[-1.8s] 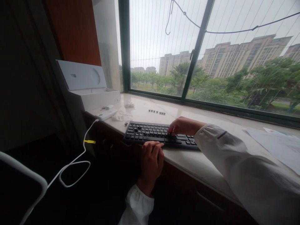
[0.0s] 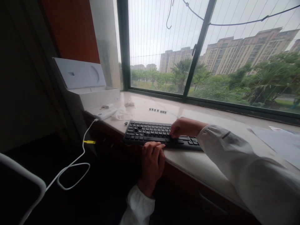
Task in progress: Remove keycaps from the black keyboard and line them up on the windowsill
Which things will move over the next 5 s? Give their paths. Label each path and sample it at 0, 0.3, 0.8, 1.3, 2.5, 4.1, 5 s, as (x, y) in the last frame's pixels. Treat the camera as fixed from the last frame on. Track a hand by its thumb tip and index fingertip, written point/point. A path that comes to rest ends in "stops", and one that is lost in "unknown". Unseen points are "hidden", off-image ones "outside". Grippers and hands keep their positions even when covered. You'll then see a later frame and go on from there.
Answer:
left hand: (160, 151)/(165, 147) (160, 150)/(165, 146) (160, 151)/(165, 146) (160, 150)/(165, 146) (161, 150)/(165, 146) (160, 151)/(164, 146) (168, 142)/(172, 137)

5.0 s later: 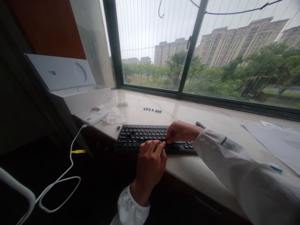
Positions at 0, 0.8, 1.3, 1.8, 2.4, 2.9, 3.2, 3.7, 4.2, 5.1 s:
left hand: (162, 150)/(167, 144) (163, 151)/(168, 145) (163, 152)/(167, 145) (163, 152)/(167, 145) (162, 153)/(167, 145) (162, 152)/(167, 146) (164, 149)/(168, 144) (168, 150)/(170, 146) (169, 147)/(169, 150) (163, 150)/(168, 148)

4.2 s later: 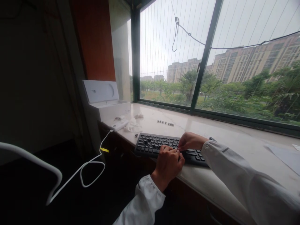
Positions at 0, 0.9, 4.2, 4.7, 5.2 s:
left hand: (181, 155)/(181, 158) (175, 156)/(180, 155) (172, 182)/(175, 170) (173, 183)/(175, 169) (133, 144)/(135, 139)
right hand: (179, 150)/(179, 150) (178, 148)/(179, 146) (202, 127)/(211, 128) (208, 140)/(216, 139) (196, 131)/(201, 133)

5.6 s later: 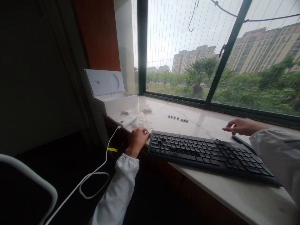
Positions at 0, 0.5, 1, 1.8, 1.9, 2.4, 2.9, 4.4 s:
black keycap: (146, 132) (148, 133) (162, 142) (178, 149) (160, 143) (145, 133) stops
left hand: (150, 134)/(147, 131) (150, 136)/(148, 132) (164, 145)/(162, 136) (180, 153)/(176, 146) (165, 145)/(158, 140) (146, 135)/(144, 127) (146, 135)/(144, 128) (170, 201)/(175, 198)

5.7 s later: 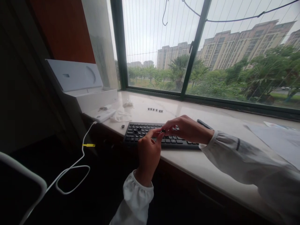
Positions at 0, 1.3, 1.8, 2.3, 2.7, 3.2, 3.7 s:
black keycap: (163, 131) hidden (166, 136) stops
left hand: (163, 133)/(162, 130) (162, 153)/(166, 149) (161, 153)/(165, 150) (159, 151)/(162, 148) (165, 151)/(168, 143) stops

